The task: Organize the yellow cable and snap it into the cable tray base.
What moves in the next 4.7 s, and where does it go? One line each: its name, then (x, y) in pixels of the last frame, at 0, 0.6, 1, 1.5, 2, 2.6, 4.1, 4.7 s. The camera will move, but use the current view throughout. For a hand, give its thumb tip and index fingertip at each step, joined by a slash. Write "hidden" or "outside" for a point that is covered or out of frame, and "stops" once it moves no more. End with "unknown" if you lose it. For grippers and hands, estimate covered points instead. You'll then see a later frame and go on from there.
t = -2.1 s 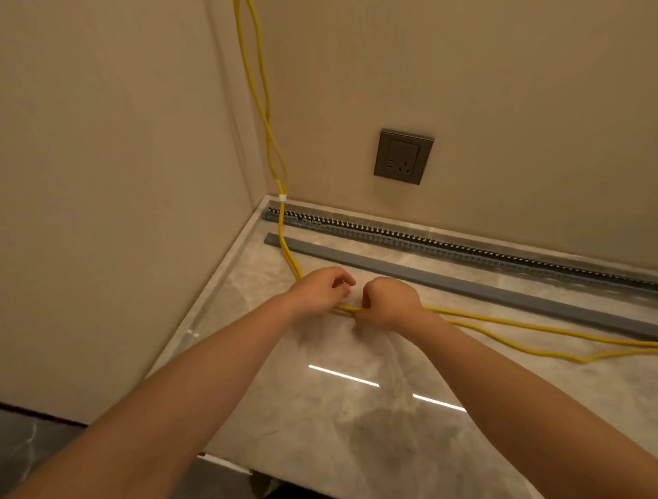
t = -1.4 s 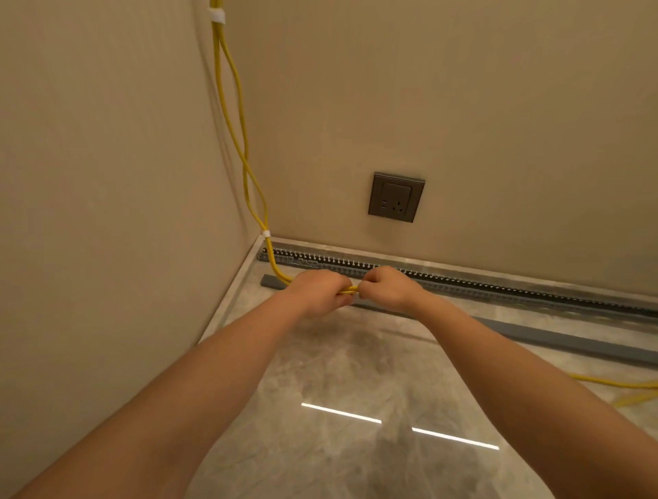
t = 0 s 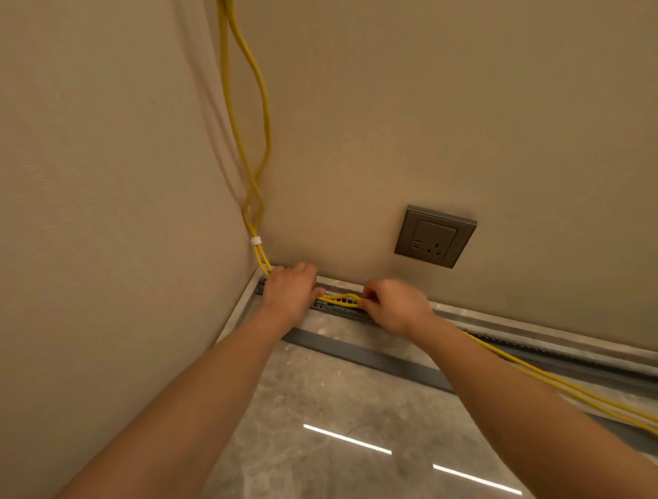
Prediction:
yellow cable: (341, 300) (342, 305) (335, 302) (321, 300) (332, 302) (343, 303) (393, 316) (352, 310)
left hand: (324, 283)/(312, 276) (324, 297)/(314, 296) (317, 309)/(312, 296) (312, 303)/(310, 295) (313, 305)/(310, 295) (318, 297)/(314, 292) (354, 308)/(355, 307) (397, 317)/(398, 317)
right hand: (358, 298)/(363, 300) (365, 306)/(369, 307) (351, 304)/(351, 295) (333, 291)/(328, 291) (341, 304)/(333, 287) (372, 299)/(368, 303) (415, 316)/(421, 318) (421, 320)/(433, 327)

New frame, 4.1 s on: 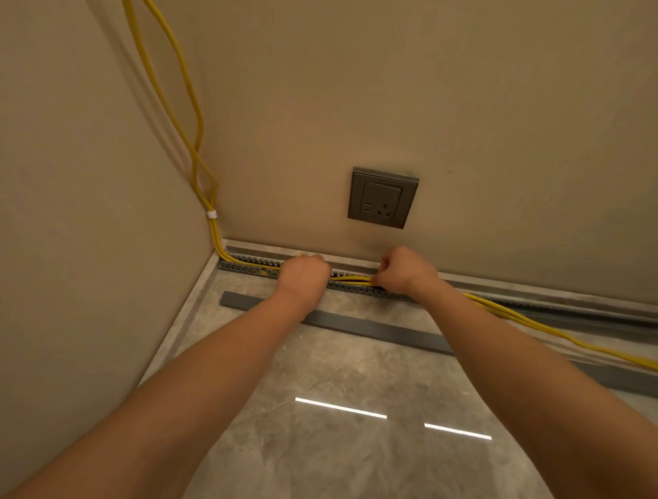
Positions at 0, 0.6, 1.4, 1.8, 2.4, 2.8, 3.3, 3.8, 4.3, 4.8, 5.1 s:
yellow cable: (352, 280) (311, 277) (402, 289) (357, 283) (359, 285) (373, 288) (459, 301) (407, 294) (424, 297) (510, 307) (513, 307)
left hand: (315, 275)/(316, 274) (356, 280)/(358, 281) (371, 282)/(371, 280) (415, 291)/(417, 289) (426, 298)/(418, 292) (417, 287)/(419, 287) (421, 293)/(424, 291) (474, 303)/(465, 299) (464, 298)/(464, 300) (469, 298)/(468, 296) (470, 302)/(469, 299)
right hand: (373, 278)/(380, 280) (379, 282)/(390, 287) (422, 289)/(430, 289) (422, 286)/(429, 290) (439, 290)/(448, 286) (457, 293)/(477, 298) (490, 301)/(493, 304) (491, 300)/(488, 298) (504, 298)/(506, 303) (539, 309)/(540, 314) (549, 308)/(544, 310)

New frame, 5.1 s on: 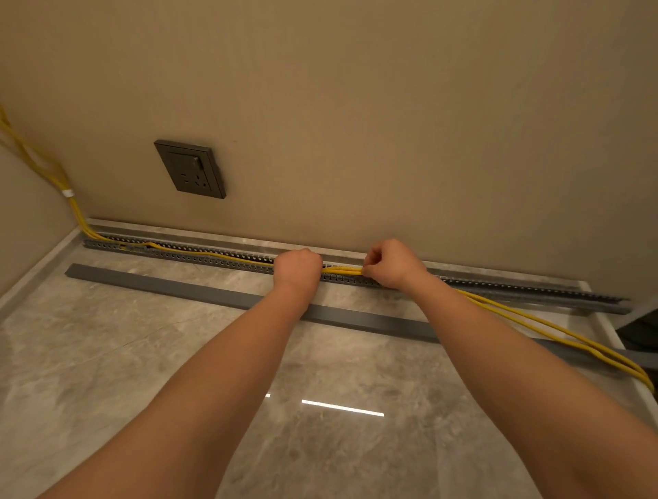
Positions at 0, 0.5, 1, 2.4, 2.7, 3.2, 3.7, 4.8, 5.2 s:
yellow cable: (339, 271) (293, 268) (305, 268) (324, 271) (345, 273) (358, 275) (358, 275) (381, 276) (386, 275)
left hand: (301, 267)/(307, 266) (351, 272)/(353, 270) (361, 273)/(357, 273) (386, 277)/(379, 276) (408, 284)/(403, 278) (399, 276)/(401, 276) (403, 281)/(403, 280) (445, 281)/(446, 283) (444, 283)/(446, 285)
right hand: (366, 269)/(364, 271) (372, 267)/(369, 272) (374, 274)/(369, 280) (417, 271)/(412, 275) (417, 275)/(418, 279) (441, 278)/(453, 280) (458, 278)/(456, 281) (496, 289)/(501, 292) (501, 286)/(512, 286)

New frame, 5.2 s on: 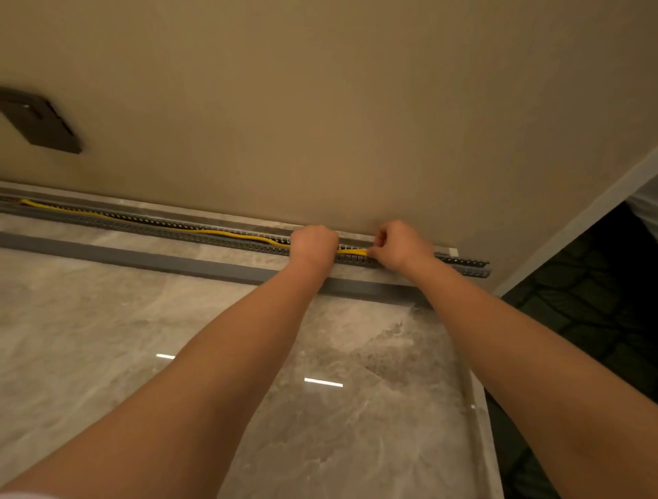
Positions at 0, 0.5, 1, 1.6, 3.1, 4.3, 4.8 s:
yellow cable: (252, 238) (280, 239) (289, 241) (314, 251) (357, 258) (366, 260) (357, 260)
left hand: (313, 247)/(320, 250) (357, 251)/(358, 251) (359, 253)/(361, 253) (357, 255)/(363, 253) (407, 261)/(414, 262) stops
right hand: (367, 250)/(376, 250) (367, 250)/(380, 254) (377, 256)/(375, 260) (437, 260)/(432, 258) (482, 273)/(480, 263) (491, 271)/(496, 264) (493, 266)/(486, 261)

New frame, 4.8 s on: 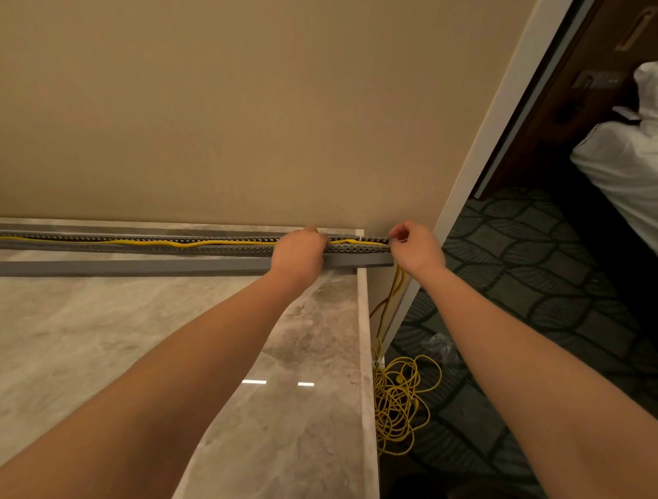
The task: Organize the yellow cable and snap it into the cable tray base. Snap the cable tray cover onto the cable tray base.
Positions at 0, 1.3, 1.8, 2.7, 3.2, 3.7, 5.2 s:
yellow cable: (211, 243) (192, 238) stops
flat gray cable tray cover: (139, 269) (155, 289) (162, 231) (183, 223) (179, 226) (185, 227) (189, 225)
slotted gray cable tray base: (144, 246) (144, 246) (144, 246) (144, 246) (144, 246) (144, 246) (182, 247)
left hand: (309, 246)/(318, 244) (369, 261)/(368, 245) (372, 248)/(373, 233) (348, 233)/(352, 223) (342, 237)/(342, 234) (367, 243)/(366, 237) (349, 248)/(360, 231)
right hand: (394, 241)/(387, 237) (416, 242)/(407, 256) (418, 243)/(404, 238) (395, 227)/(387, 225) (385, 234)/(379, 233) (384, 251)/(379, 238) (376, 256)/(375, 254)

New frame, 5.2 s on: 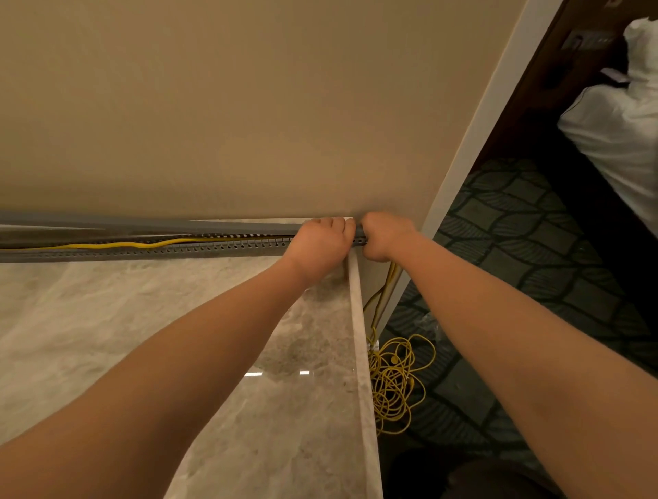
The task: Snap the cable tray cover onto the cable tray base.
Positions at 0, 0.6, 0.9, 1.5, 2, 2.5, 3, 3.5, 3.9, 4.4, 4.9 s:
yellow cable: (159, 244) (159, 244) (159, 244) (159, 244) (159, 244) (159, 244) (159, 244) (159, 244) (90, 273) (118, 258) (116, 262)
flat gray cable tray cover: (154, 224) (149, 222) (148, 225) (148, 221) (141, 229) (89, 255) (49, 263) (11, 263) (30, 254) (46, 245) (38, 249)
slotted gray cable tray base: (149, 250) (144, 247) (142, 248) (143, 244) (134, 253) (72, 286) (36, 294) outside outside (3, 269) (2, 273)
left hand: (338, 240)/(349, 220) (339, 245)/(342, 219) (341, 231)/(343, 211) (341, 231)/(340, 215) (339, 234)/(342, 217) (315, 259)/(323, 238) (228, 269)/(231, 252) (72, 292)/(78, 267) (79, 291)/(94, 271) (105, 253)/(119, 249) (114, 261)/(116, 256)
right hand: (368, 246)/(367, 244) (362, 243)/(362, 234) (366, 235)/(360, 225) (365, 230)/(362, 223) (370, 233)/(366, 226) (358, 259)/(354, 248) (264, 276)/(265, 248) (118, 283)/(128, 246) (133, 295)/(140, 270) (147, 260)/(155, 239) (153, 258)/(151, 243)

